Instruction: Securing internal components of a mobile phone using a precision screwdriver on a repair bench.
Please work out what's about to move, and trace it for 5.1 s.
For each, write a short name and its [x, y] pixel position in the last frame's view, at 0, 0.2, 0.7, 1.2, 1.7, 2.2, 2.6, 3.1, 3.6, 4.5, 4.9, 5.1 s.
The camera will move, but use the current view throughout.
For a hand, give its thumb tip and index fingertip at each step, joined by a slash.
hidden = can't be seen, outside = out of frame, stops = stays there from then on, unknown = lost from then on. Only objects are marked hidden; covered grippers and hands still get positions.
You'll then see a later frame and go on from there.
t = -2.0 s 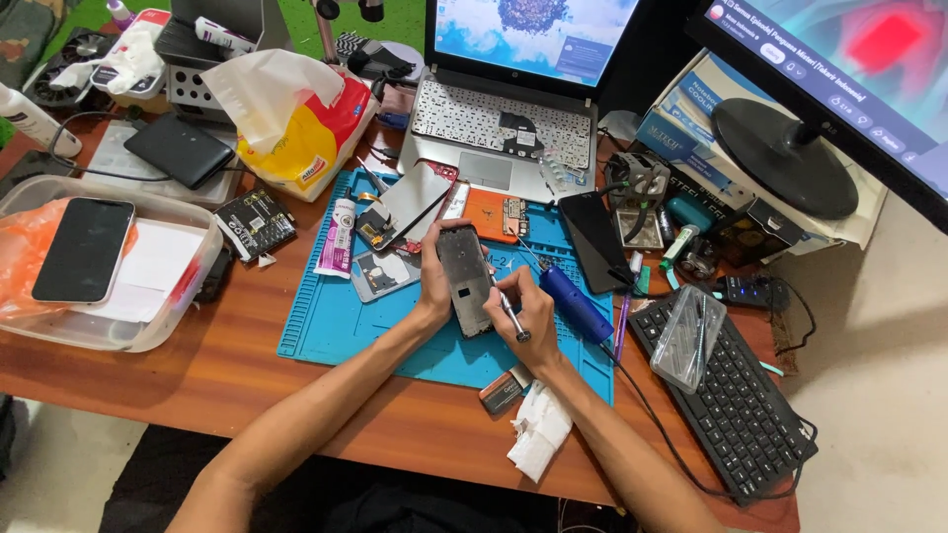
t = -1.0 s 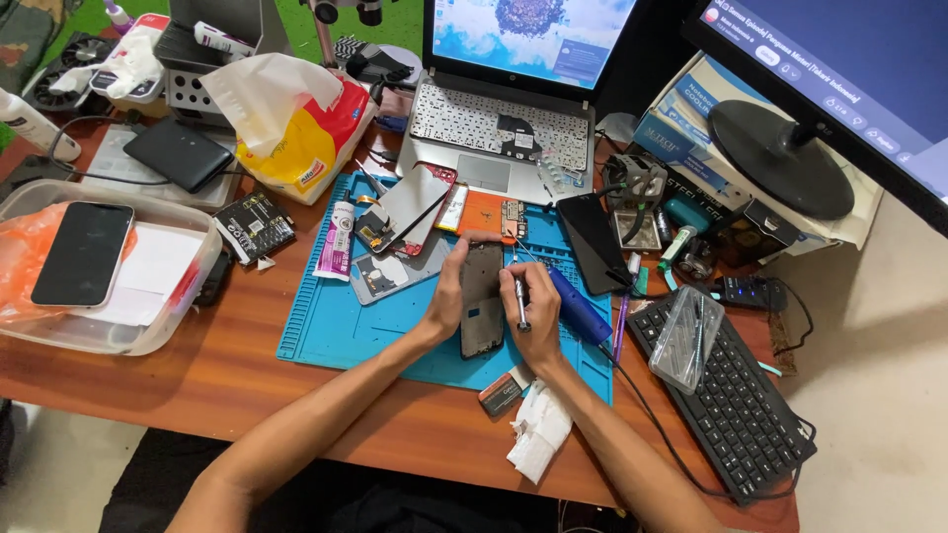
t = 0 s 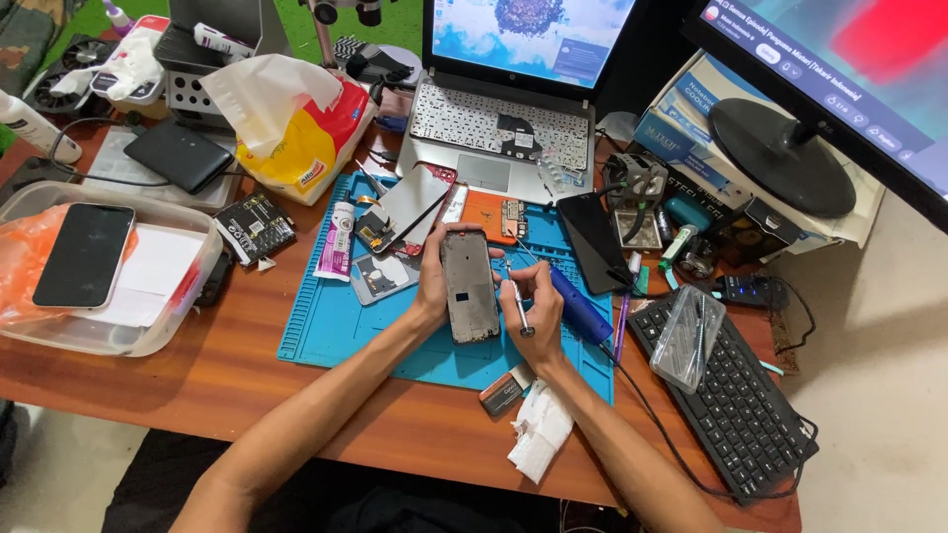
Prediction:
precision screwdriver: [517, 301] [521, 303] [529, 311] [551, 316] [528, 302] [509, 305] [498, 314] [497, 312] stops
left hand: [442, 223]/[480, 223] [442, 225]/[480, 227] [449, 225]/[490, 229] [447, 225]/[490, 231] [425, 219]/[461, 218] [423, 219]/[460, 216] [421, 220]/[460, 217] [421, 221]/[462, 217] [426, 222]/[462, 221] [432, 225]/[468, 228] stops
right hand: [508, 281]/[512, 280] [513, 281]/[514, 280] [518, 277]/[509, 267] [539, 278]/[510, 270] [520, 275]/[504, 283] [494, 284]/[496, 283] [481, 296]/[481, 292] [483, 296]/[490, 294] stops

